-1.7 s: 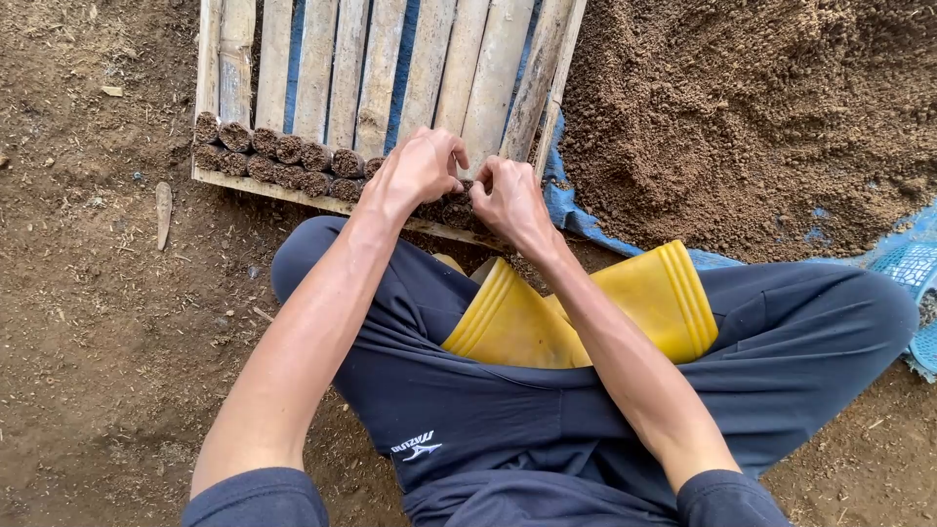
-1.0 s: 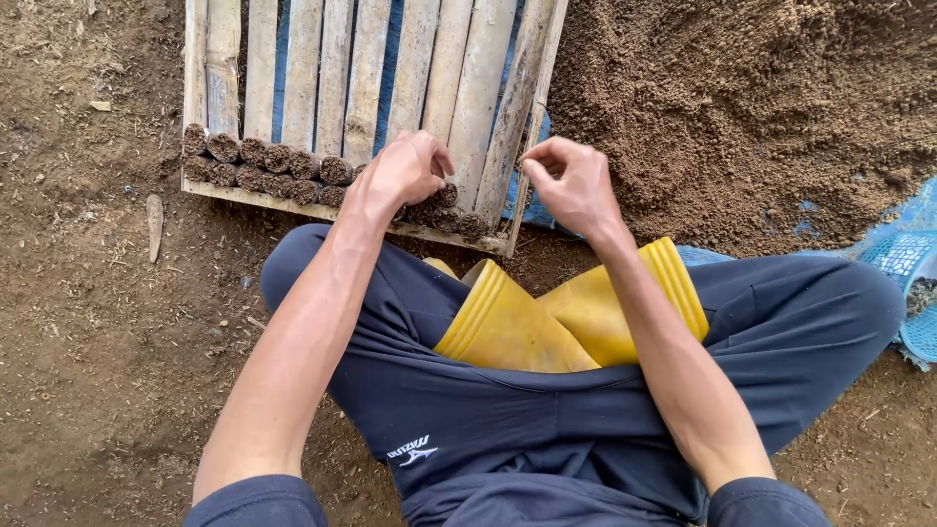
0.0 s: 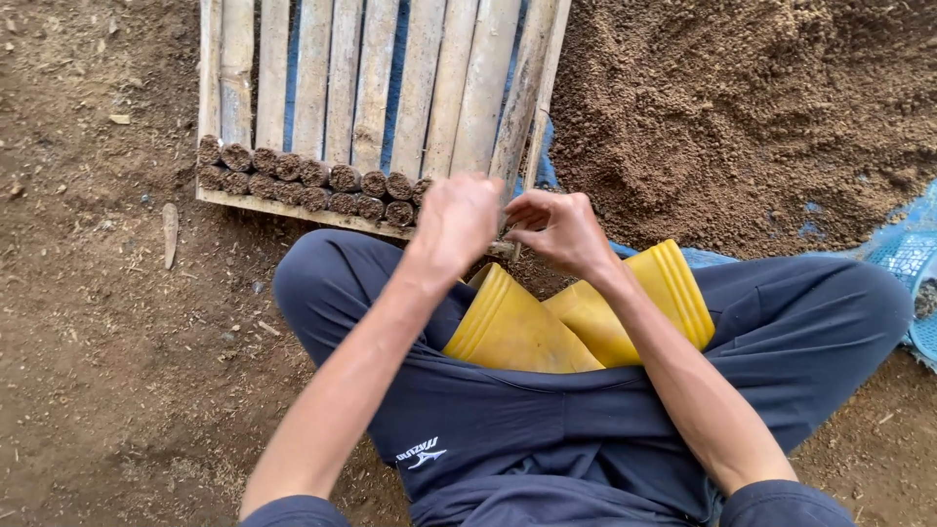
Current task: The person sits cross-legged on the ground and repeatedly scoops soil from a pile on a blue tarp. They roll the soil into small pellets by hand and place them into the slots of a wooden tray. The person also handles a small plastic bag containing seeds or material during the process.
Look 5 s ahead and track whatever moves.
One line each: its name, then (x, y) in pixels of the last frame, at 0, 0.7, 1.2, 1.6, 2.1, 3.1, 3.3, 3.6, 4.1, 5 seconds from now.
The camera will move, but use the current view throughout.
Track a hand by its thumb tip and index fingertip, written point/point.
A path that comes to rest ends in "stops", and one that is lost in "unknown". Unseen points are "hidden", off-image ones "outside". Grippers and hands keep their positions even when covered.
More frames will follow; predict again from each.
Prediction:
left hand: (490, 200)/(492, 200) (613, 272)/(625, 254) (903, 263)/(925, 267) outside outside outside outside outside outside outside
right hand: (507, 239)/(504, 217) (669, 196)/(669, 177) outside outside (871, 283)/(872, 286) outside outside outside outside outside

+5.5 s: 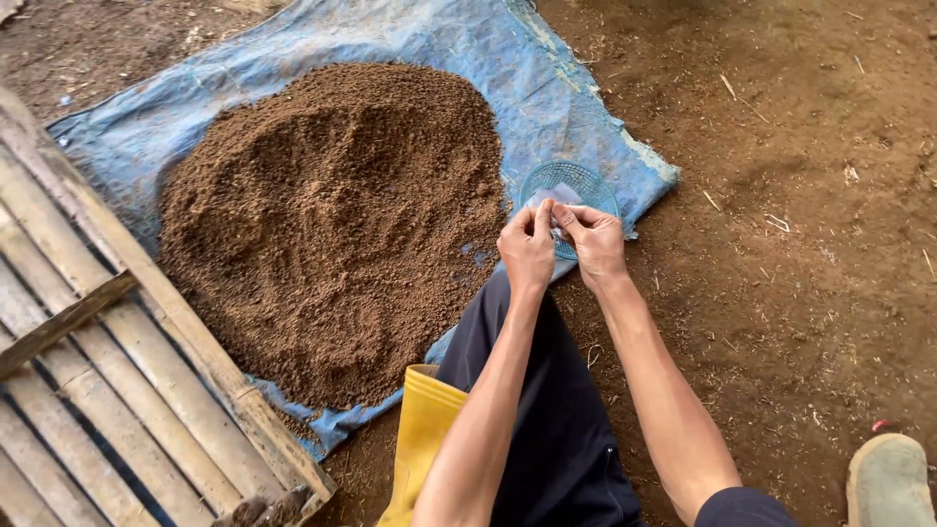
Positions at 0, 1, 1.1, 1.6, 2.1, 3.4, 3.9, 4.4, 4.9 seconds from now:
small clear plastic bag: (555, 228) (344, 342) (350, 355) (356, 369) (345, 364) (349, 357) (341, 359) (288, 367) (288, 354)
left hand: (548, 205)/(554, 224) (335, 322)/(347, 358) (347, 334)/(354, 368) (344, 347)/(356, 379) (347, 351)/(356, 377) (346, 369)/(335, 364) (334, 363)/(346, 369) (289, 379)/(288, 382) (282, 360)/(283, 360)
right hand: (551, 204)/(553, 205) (347, 348)/(338, 332) (357, 360)/(344, 346) (360, 364)/(359, 364) (350, 363)/(345, 368) (353, 349)/(355, 349) (349, 353)/(356, 351) (326, 410)/(302, 398) (316, 337)/(298, 336)

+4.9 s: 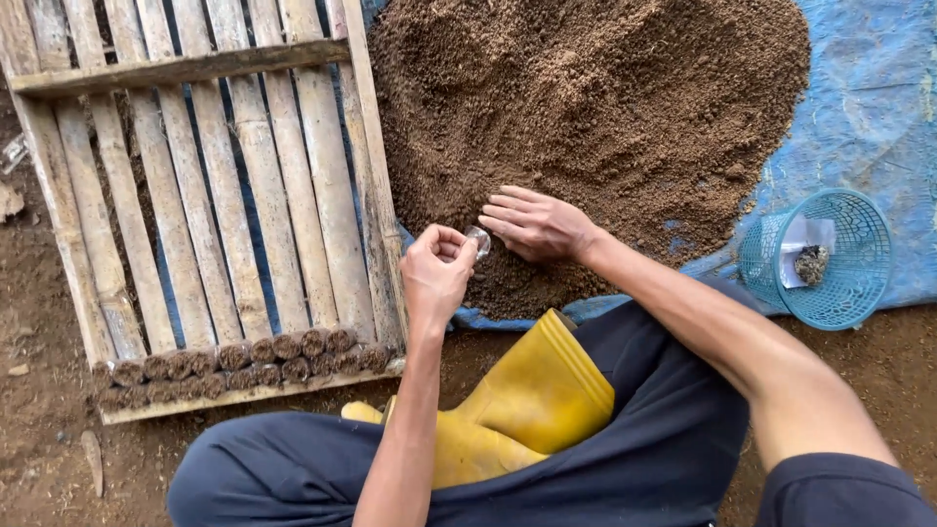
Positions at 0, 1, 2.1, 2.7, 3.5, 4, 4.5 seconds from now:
small clear plastic bag: (477, 242) (504, 237) (494, 239) (495, 247) (562, 226) (574, 234) (553, 238)
left hand: (470, 245)/(468, 244) (498, 234)/(496, 240) (487, 243)/(489, 241) (490, 249)/(491, 250) (562, 217)/(559, 230) (576, 226)/(572, 238) (554, 229)/(550, 242)
right hand: (496, 235)/(480, 222) (536, 119)/(518, 140) (542, 155)/(531, 153) (689, 106)/(687, 102) unknown

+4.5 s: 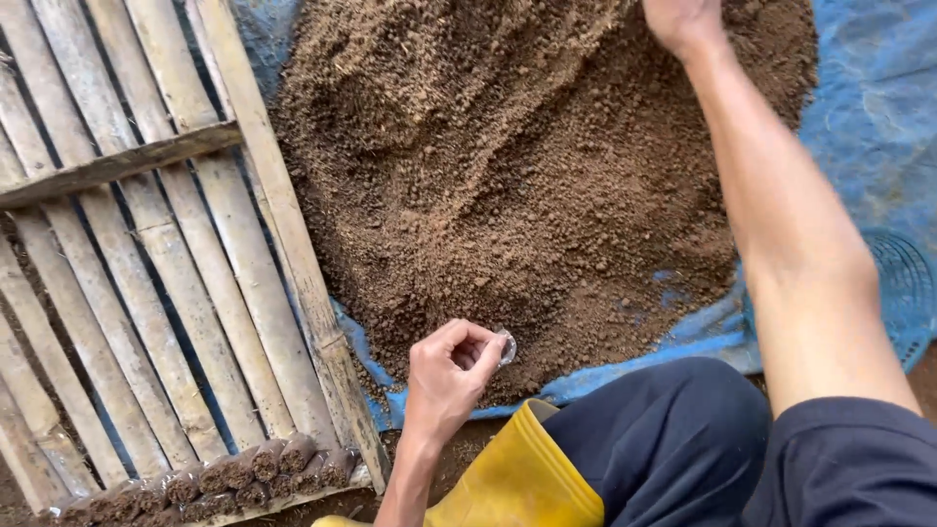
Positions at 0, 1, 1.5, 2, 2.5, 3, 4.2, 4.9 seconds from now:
small clear plastic bag: (504, 347) (518, 362) (500, 368) (469, 361) (429, 364) (443, 421) (429, 385) (435, 376)
left hand: (503, 336)/(500, 350) (512, 350)/(510, 365) (498, 368)/(496, 371) (464, 364)/(464, 368) (417, 366)/(420, 366) (433, 424)/(436, 420) (428, 385)/(432, 382) (436, 389)/(421, 377)
right hand: (618, 9)/(625, 35) (646, 126)/(672, 74) (597, 227)/(577, 180) (517, 238)/(507, 192) (445, 337)/(442, 311) (427, 380)/(433, 371) (443, 370)/(436, 361) (441, 366)/(442, 360)

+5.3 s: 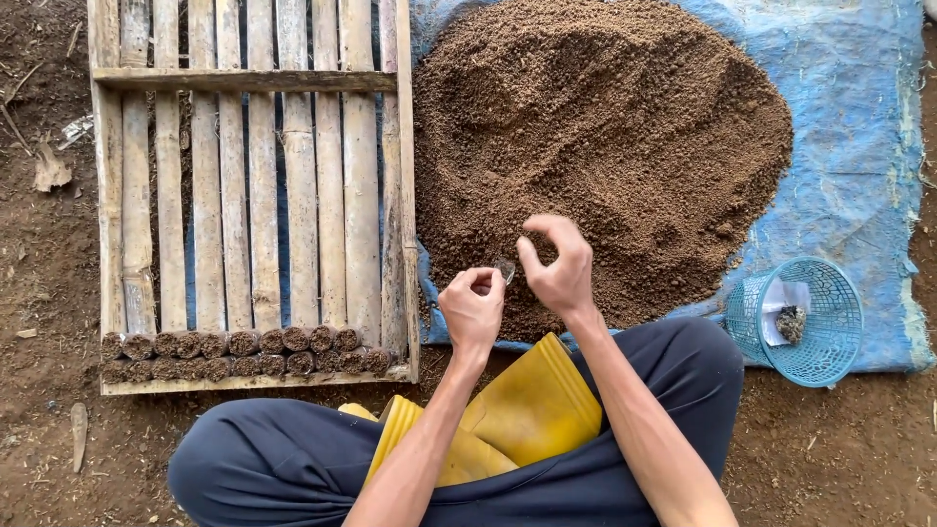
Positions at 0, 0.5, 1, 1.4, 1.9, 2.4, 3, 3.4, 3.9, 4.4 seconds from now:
small clear plastic bag: (504, 271) (496, 263) (498, 263) (495, 263) (494, 263) (487, 262) (481, 266) stops
left hand: (497, 275)/(500, 273) (492, 267)/(491, 264) (492, 265)/(491, 263) (486, 268)/(488, 262) (484, 267)/(487, 263) (484, 270)/(483, 262) (483, 276)/(474, 260) (478, 276)/(472, 257) (471, 278)/(467, 258) (472, 285)/(469, 282)
right hand: (521, 238)/(522, 224) (524, 205)/(526, 200) (561, 196)/(542, 205) (535, 206)/(518, 221) (534, 212)/(519, 230) (530, 210)/(504, 224) (495, 264)/(491, 259) (494, 256)/(490, 251) (482, 269)/(481, 266) (482, 259)/(481, 257)

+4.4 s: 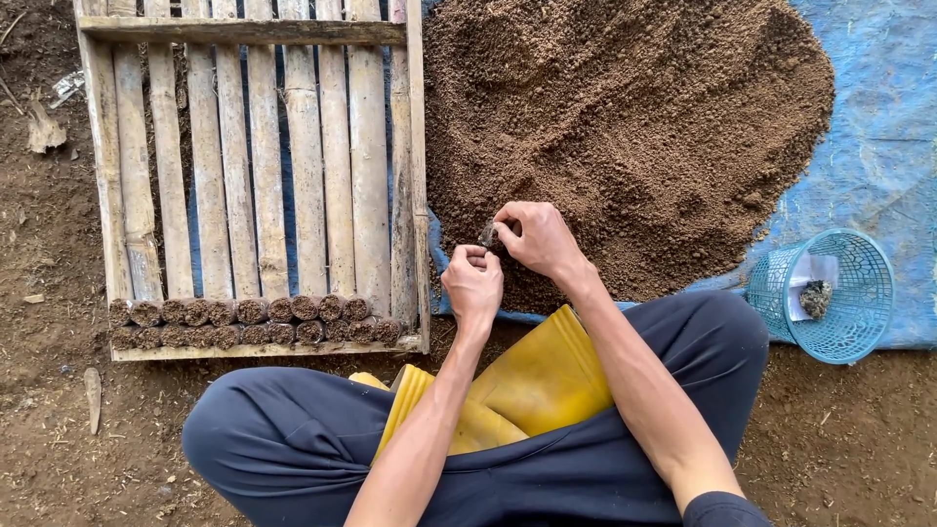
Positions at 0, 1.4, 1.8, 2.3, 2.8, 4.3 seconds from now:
small clear plastic bag: (489, 237) (505, 265) stops
left hand: (486, 257)/(483, 254) (495, 272)/(493, 276) (494, 266)/(495, 270) stops
right hand: (497, 230)/(497, 227) (516, 259)/(511, 251) (530, 234)/(523, 226) (568, 181)/(561, 182) (596, 195)/(585, 203) (539, 219)/(500, 236)

